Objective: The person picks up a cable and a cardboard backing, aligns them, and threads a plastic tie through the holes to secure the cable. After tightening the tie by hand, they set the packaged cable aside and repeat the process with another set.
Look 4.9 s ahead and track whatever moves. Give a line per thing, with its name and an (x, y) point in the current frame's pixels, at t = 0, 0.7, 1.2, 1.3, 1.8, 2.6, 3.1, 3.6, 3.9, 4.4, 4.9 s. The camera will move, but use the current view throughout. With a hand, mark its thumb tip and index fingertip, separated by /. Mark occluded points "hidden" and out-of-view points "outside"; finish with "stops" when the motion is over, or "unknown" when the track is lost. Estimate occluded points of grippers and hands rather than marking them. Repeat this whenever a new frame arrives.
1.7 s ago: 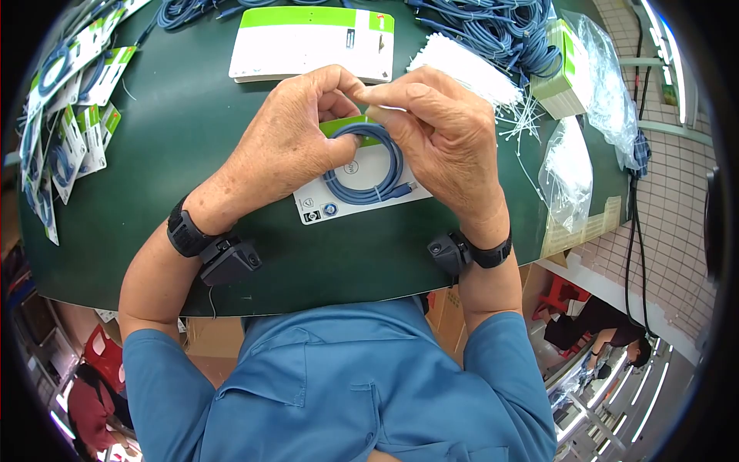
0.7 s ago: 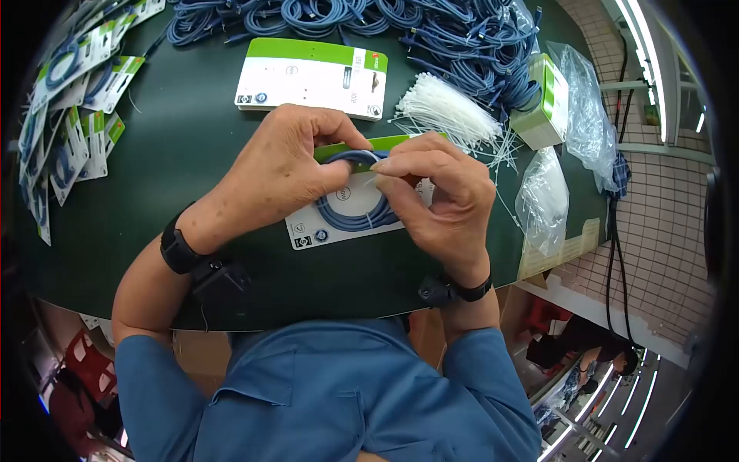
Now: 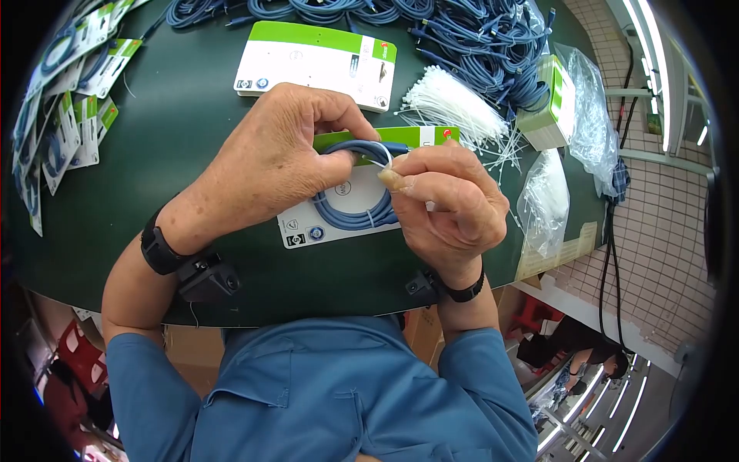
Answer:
green and white backing card: (367, 187) (366, 183) (367, 183) (367, 183) (368, 186) (376, 178) (396, 189) (396, 186) (387, 192) (397, 213) (394, 221)
coiled blue cable: (354, 186) (352, 183) (353, 183) (353, 183) (354, 184) (357, 179) (367, 191) (367, 188) (364, 192) (359, 207) (368, 209)
white zip tie: (381, 152) (376, 152) (383, 147) (381, 147) (369, 153) (369, 142) (368, 151) (370, 153) (372, 152) (373, 184) (382, 160)
left hand: (342, 155)/(368, 141) (339, 154)/(363, 138) (341, 153)/(363, 140) (340, 153)/(362, 140) (345, 157)/(367, 143) (339, 146)/(367, 134) (346, 158)/(381, 140) (352, 153)/(382, 137) (348, 164)/(377, 148) (336, 185)/(399, 165) (355, 209)/(400, 183)
right hand: (382, 180)/(404, 183) (376, 182)/(392, 186) (386, 171)/(400, 174) (384, 170)/(393, 173) (376, 177)/(372, 174) (484, 132)/(506, 110) (417, 171)/(396, 132) (402, 191)/(391, 134) (395, 167)/(387, 138) (388, 141)/(400, 142) (402, 144)/(407, 145)

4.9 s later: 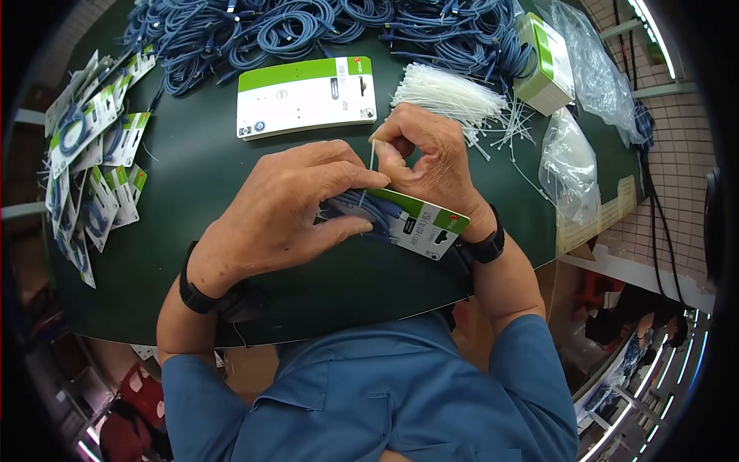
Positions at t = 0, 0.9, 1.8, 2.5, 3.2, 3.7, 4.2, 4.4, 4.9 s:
green and white backing card: (387, 219) (347, 99) (344, 129) (342, 129) (384, 98) (376, 109) (400, 79) (384, 78) (309, 139)
coiled blue cable: (360, 214) (330, 136) (341, 157) (342, 159) (379, 122) (379, 136) (388, 110) (370, 115) (307, 157)
white zip tie: (369, 167) (287, 119) hidden hidden (344, 103) (338, 125) (354, 87) (334, 87) hidden
left hand: (351, 217)/(382, 184) (309, 123)/(297, 65) (348, 132)/(363, 111) (354, 137)/(353, 118) (344, 156)/(359, 126) (364, 188)/(383, 181) (345, 131)/(316, 87) (342, 143)/(325, 99) (291, 126)/(264, 59)
right hand: (385, 147)/(387, 147) (424, 103)/(404, 83) (364, 152)/(347, 120) (371, 132)/(348, 113) (423, 90)/(392, 81) (414, 105)/(382, 95) (427, 94)/(403, 76) (418, 104)/(393, 79) (422, 117)/(421, 67)

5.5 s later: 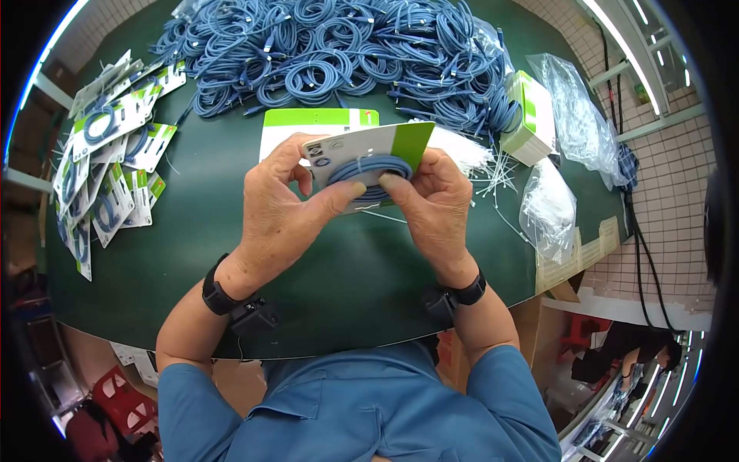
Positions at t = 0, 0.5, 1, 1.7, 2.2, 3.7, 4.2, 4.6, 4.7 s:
green and white backing card: (366, 164) (325, 140) (262, 108) (192, 110) (274, 101) (328, 144) (331, 153) stops
coiled blue cable: (368, 179) (329, 153) (269, 106) (282, 100) (293, 95) hidden hidden hidden hidden
white zip tie: hidden (364, 158) hidden hidden hidden (354, 95) (361, 98) (370, 105) (370, 105)
white zip tie: (387, 217) (387, 217) (350, 247) (333, 260) (380, 171) (440, 149) (450, 203) (422, 233) (421, 233)
left hand: (353, 191)/(340, 143) (313, 149)/(311, 124) (229, 105)/(233, 83) (223, 98)/(220, 78) (262, 113)/(249, 103) (343, 178)/(327, 164) (346, 187)/(330, 174) (351, 195)/(331, 183) (351, 196)/(329, 182)
right hand: (388, 177)/(394, 150) (405, 165)/(414, 144) (359, 242)/(363, 234) (347, 262)/(348, 250) (387, 179)/(388, 182) (425, 168)/(421, 159) (423, 187)/(430, 171) (386, 212)/(400, 201) (385, 212)/(399, 201)

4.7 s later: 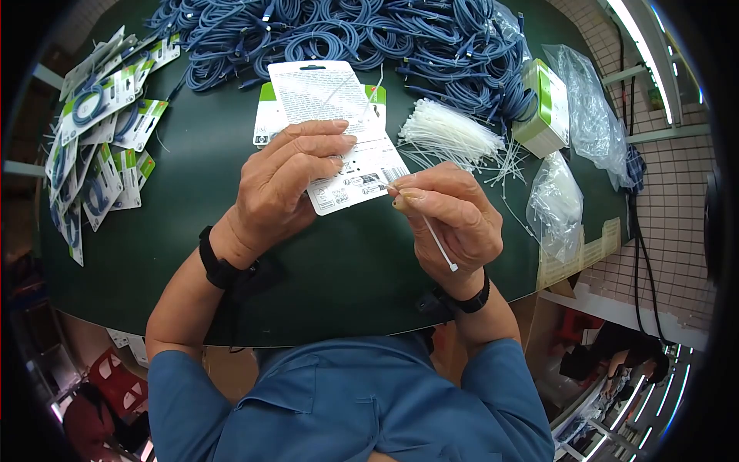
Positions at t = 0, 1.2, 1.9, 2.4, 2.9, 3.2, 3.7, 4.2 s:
green and white backing card: (335, 136) (336, 139) (354, 171) (421, 245) (359, 189) (366, 199) (365, 189) (352, 175)
coiled blue cable: hidden hidden hidden (423, 259) (356, 194) (362, 206) (365, 190) (361, 181)
white zip tie: (379, 81) (389, 94) (408, 119) (409, 196) hidden hidden hidden (390, 188)
white zip tie: (432, 233) (422, 217) (428, 214) (439, 203) (364, 96) (382, 107) (376, 184) (363, 194)
left hand: (353, 181)/(329, 167) (350, 182)/(332, 178) (364, 215)/(358, 214) (408, 253)/(400, 243) (334, 131)/(353, 123) (352, 153)/(362, 138) (360, 175)/(359, 141) (338, 158)/(341, 123)
right hand: (391, 204)/(409, 194) (388, 192)/(397, 184) (395, 220)/(395, 206) (431, 230)/(424, 187) (379, 189)/(370, 189) (375, 188)/(366, 192) (378, 190)/(388, 196) (352, 235)/(379, 235)

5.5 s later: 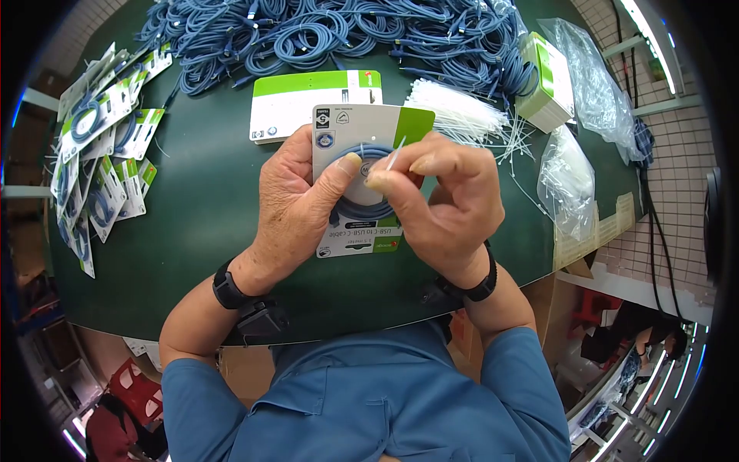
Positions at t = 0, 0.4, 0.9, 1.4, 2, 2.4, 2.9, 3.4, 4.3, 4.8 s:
green and white backing card: (367, 181) (367, 182) (368, 183) (367, 182) (367, 182) (368, 183) (363, 179) (361, 185) (383, 202) (379, 206)
coiled blue cable: (366, 182) (366, 183) (365, 184) (365, 185) (365, 185) (366, 185) (359, 187) (361, 192) (386, 210) (381, 214)
white zip tie: hidden (395, 196) (395, 197) (395, 197) (394, 198) (395, 198) (392, 201) (389, 203) (413, 225) (411, 230)
white zip tie: (390, 162) (389, 138) (376, 165) (378, 172) (377, 172) (379, 173) (375, 172) (382, 173) (394, 196) (386, 182)
left hand: (352, 158)/(355, 127) (352, 158)/(356, 132) (352, 160)/(356, 133) (353, 161)/(355, 134) (355, 162)/(357, 136) (356, 164)/(357, 135) (360, 169)/(357, 141) (362, 172)/(358, 141) (378, 192)/(371, 152) (380, 194)/(369, 151)
right hand: (377, 179)/(395, 162) (384, 144)/(390, 131) (382, 178)/(379, 172) (383, 168)/(388, 162) (382, 173)/(387, 165) (383, 166)/(388, 158) (382, 161)/(381, 154) (392, 158)/(384, 145) (409, 155)/(389, 149) (387, 141)/(388, 142)

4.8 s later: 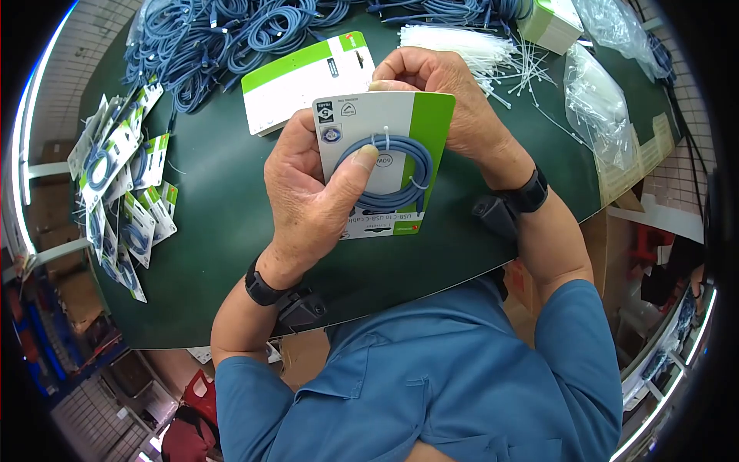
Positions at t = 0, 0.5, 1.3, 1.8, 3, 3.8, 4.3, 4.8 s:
green and white backing card: (381, 165) (360, 183) (354, 102) (345, 114) (51, 194) (99, 166) stops
coiled blue cable: (383, 173) (359, 182) (347, 88) (342, 110) (40, 202) (90, 173) stops
white zip tie: (419, 184) (404, 191) hidden hidden hidden hidden hidden hidden
white zip tie: (387, 139) (378, 87) (342, 57) hidden hidden hidden hidden hidden
coiled blue cable: (276, 27) (276, 27) (276, 27) (276, 27) (276, 27) (276, 27) (286, 10) (325, 76)
left hand: (373, 152)/(353, 111) (357, 136)/(341, 107) (359, 139)/(351, 100) (363, 149)/(356, 133) (76, 201)/(83, 184) (207, 90)/(208, 78) (280, 21)/(270, 11) (308, 39)/(316, 52)
right hand: (373, 96)/(379, 96) (383, 68)/(385, 68) (378, 71)/(355, 72) (372, 106)/(363, 95) (396, 69)/(363, 68) (375, 92)/(353, 102) (373, 96)/(353, 107) (418, 61)/(392, 72)

